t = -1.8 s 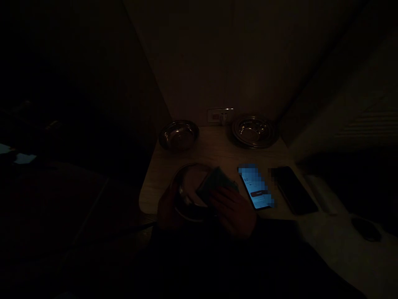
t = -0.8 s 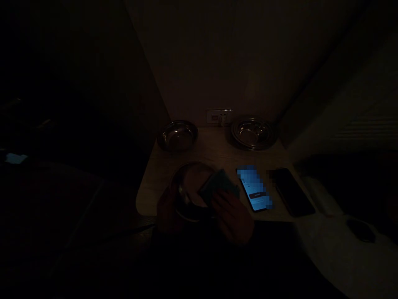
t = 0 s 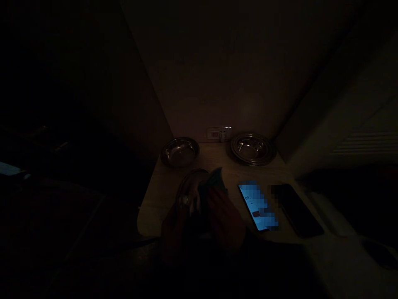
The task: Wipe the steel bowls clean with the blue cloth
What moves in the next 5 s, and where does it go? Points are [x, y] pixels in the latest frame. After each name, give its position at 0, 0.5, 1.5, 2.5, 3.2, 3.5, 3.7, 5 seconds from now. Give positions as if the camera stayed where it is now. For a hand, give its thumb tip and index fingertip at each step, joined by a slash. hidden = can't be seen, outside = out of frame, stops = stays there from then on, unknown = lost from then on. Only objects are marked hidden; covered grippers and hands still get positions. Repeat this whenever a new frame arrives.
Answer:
steel bowl: [194, 200] [194, 203] [201, 211] hidden [196, 200] [195, 201] [196, 201] [194, 204]
blue cloth: [213, 185] [207, 180] [206, 178] [208, 175] [210, 184] [210, 188] [210, 186] [206, 177]
right hand: [209, 220]/[201, 201] [207, 216]/[197, 197] [208, 200]/[200, 190] [205, 201]/[195, 188] [199, 217]/[188, 202] [198, 228]/[188, 211] [201, 219]/[190, 204] [207, 190]/[197, 179]

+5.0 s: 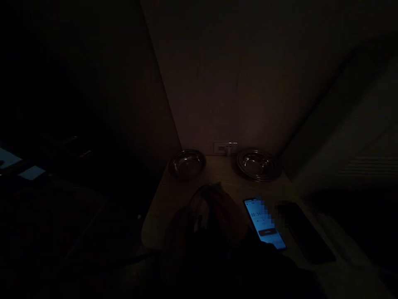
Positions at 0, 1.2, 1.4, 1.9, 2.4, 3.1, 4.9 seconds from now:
blue cloth: [215, 191] [228, 203] [233, 210] [231, 204] [219, 211] [224, 200] [220, 216]
left hand: [181, 220]/[184, 211] [178, 214]/[182, 202] [176, 213]/[181, 202] [178, 212]/[184, 201] [179, 210]/[184, 198] [184, 210]/[188, 199] [192, 223]/[188, 216]
right hand: [215, 205]/[206, 192] [226, 192]/[219, 188] [238, 193]/[231, 189] [233, 212]/[226, 199] [227, 224]/[220, 209] [218, 222]/[211, 208] [211, 226]/[205, 217]

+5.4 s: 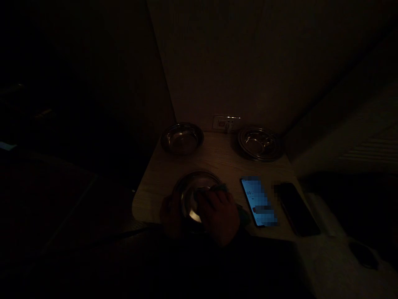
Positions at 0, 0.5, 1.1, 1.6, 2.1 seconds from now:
steel bowl: [198, 200] [200, 198] [203, 197] [202, 195] [203, 191]
blue cloth: [221, 194] [219, 199] [217, 197] [209, 198] [202, 192]
left hand: [185, 199]/[183, 194] [179, 190]/[181, 189] [178, 186]/[183, 189] [177, 185]/[183, 189] [174, 190]/[182, 189]
right hand: [202, 204]/[195, 195] [205, 214]/[197, 208] [207, 215]/[197, 208] [200, 217]/[191, 213] [194, 208]/[186, 200]

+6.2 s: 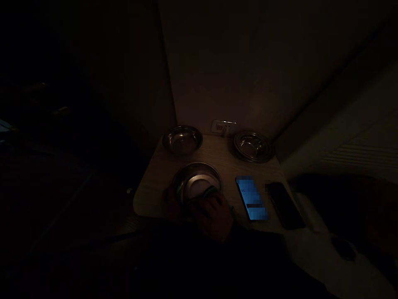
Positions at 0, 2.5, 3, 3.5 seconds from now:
blue cloth: [206, 197] [217, 174] [225, 180] [216, 174]
right hand: [200, 210]/[193, 205] [210, 184]/[205, 176] [217, 189]/[211, 180] [210, 185]/[203, 177]

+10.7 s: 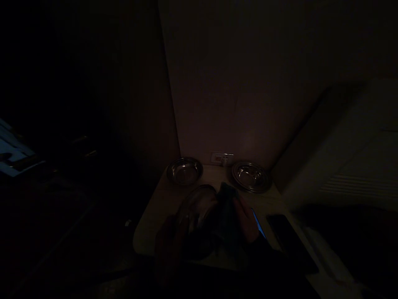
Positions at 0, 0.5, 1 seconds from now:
blue cloth: [226, 214] [245, 223] hidden
left hand: [190, 220]/[185, 210] [208, 236]/[210, 231] [212, 238]/[213, 233]
right hand: [234, 201]/[228, 190] [251, 222]/[243, 204] unknown

